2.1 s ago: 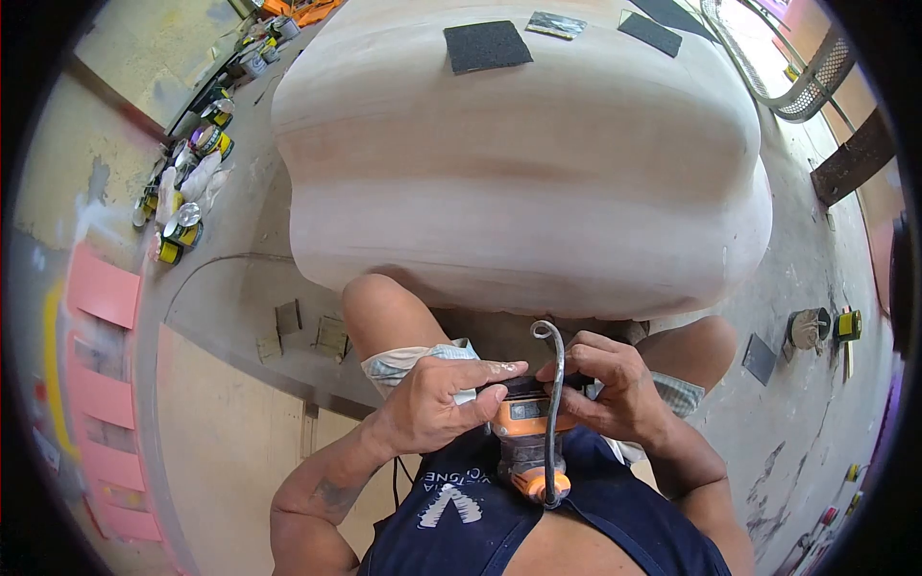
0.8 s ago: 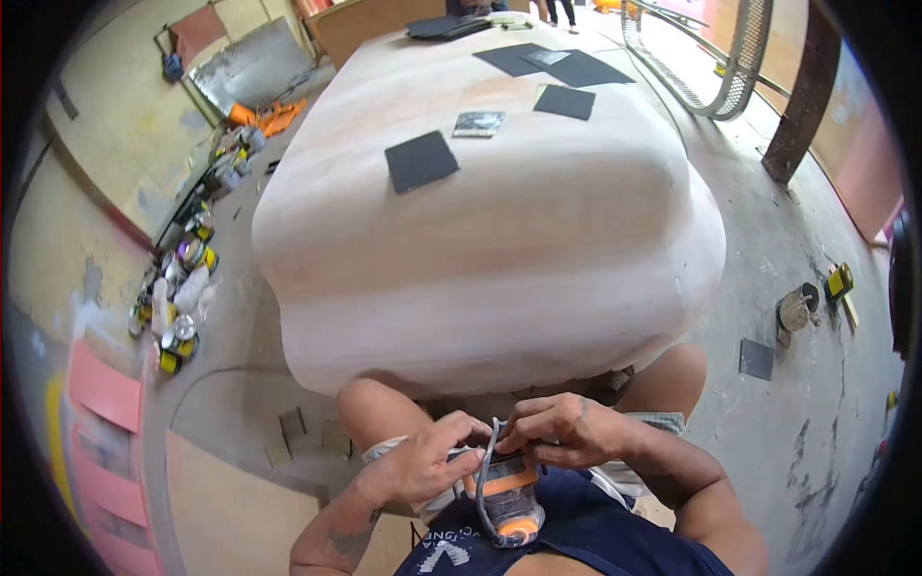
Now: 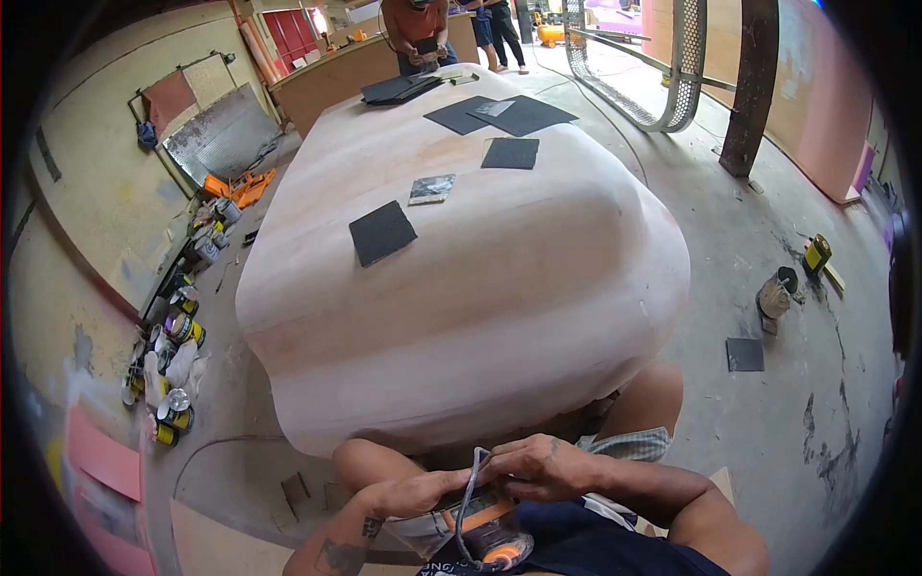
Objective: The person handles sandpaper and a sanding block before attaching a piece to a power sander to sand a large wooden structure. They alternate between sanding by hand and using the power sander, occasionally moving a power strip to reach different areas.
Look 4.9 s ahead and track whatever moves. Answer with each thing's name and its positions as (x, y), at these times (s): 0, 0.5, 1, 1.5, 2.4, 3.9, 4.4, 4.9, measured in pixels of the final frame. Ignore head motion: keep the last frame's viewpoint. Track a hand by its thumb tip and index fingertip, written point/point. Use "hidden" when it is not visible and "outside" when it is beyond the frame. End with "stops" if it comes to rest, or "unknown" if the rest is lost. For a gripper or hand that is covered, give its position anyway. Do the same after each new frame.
orange and grey corded power sander: (491, 527) (494, 524) (490, 523) (493, 519) (496, 517) (473, 488) (483, 474) (529, 422)
left hand: (468, 468)/(489, 495) (480, 484)/(490, 490) (476, 470)/(492, 477) (484, 464)/(490, 496) (494, 477)/(484, 494) (464, 461)/(476, 465) (477, 448)/(503, 449) (518, 421)/(505, 387)
right hand: (505, 491)/(481, 480) (496, 481)/(480, 472) (517, 486)/(483, 475) (518, 478)/(500, 466) (521, 498)/(493, 458) (504, 441)/(496, 400) (500, 433)/(470, 436) (554, 410)/(503, 422)

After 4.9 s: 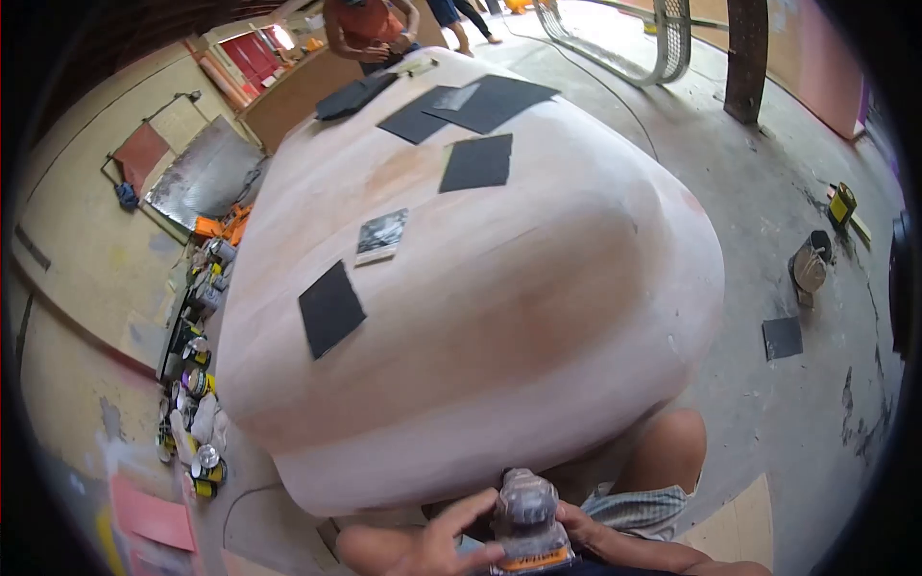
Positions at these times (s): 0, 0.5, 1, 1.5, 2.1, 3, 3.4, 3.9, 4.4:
orange and grey corded power sander: (527, 526) (522, 503) (781, 270) hidden (380, 504) (805, 473) hidden hidden hidden
left hand: (508, 543)/(496, 494) (554, 512)/(512, 482) (833, 242)/(735, 239) unknown
right hand: (558, 507)/(506, 508) (543, 523)/(524, 498) (786, 197)/(686, 243) (841, 218)/(824, 225) (758, 530)/(766, 530) (674, 543)/(660, 546) (716, 556)/(703, 555) (811, 519)/(807, 520) unknown

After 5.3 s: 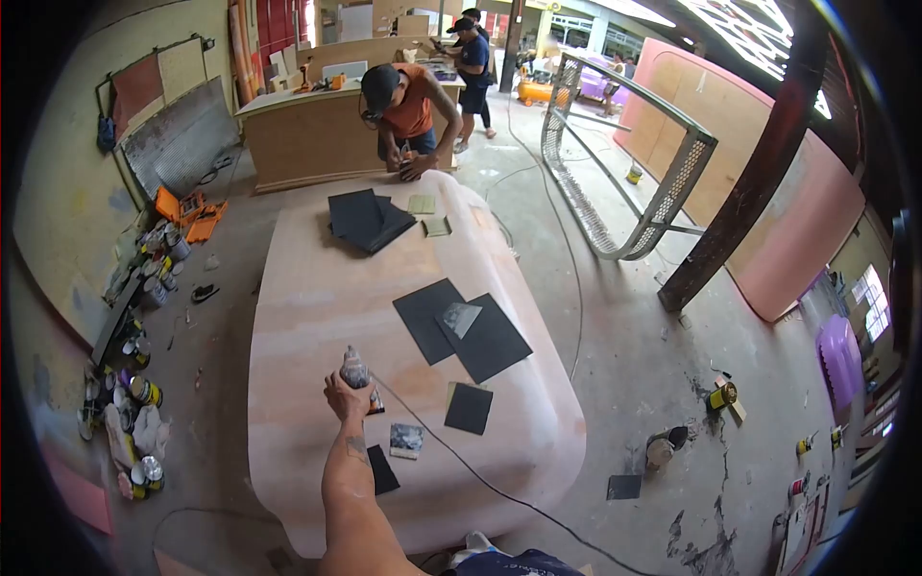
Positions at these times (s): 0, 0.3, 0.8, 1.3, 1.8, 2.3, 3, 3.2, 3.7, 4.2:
orange and grey corded power sander: (357, 382) (364, 393) (365, 405) stops
left hand: (370, 385)/(339, 372) (375, 401)/(348, 388) (383, 425)/(346, 413) (736, 476)/(731, 456) (746, 454)/(741, 454) (710, 361)/(702, 367) (682, 282)/(677, 280) (675, 249)/(670, 252) (652, 225)/(647, 226) (594, 196)/(590, 201)

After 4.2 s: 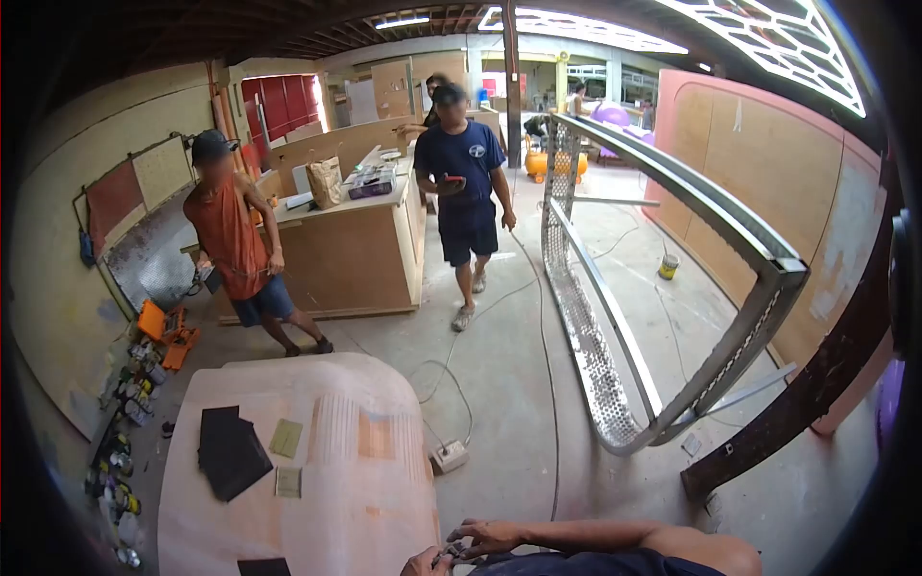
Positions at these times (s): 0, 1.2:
left hand: (448, 558)/(446, 556) (297, 530)/(300, 529)
right hand: (462, 558)/(451, 543) (426, 96)/(419, 85)

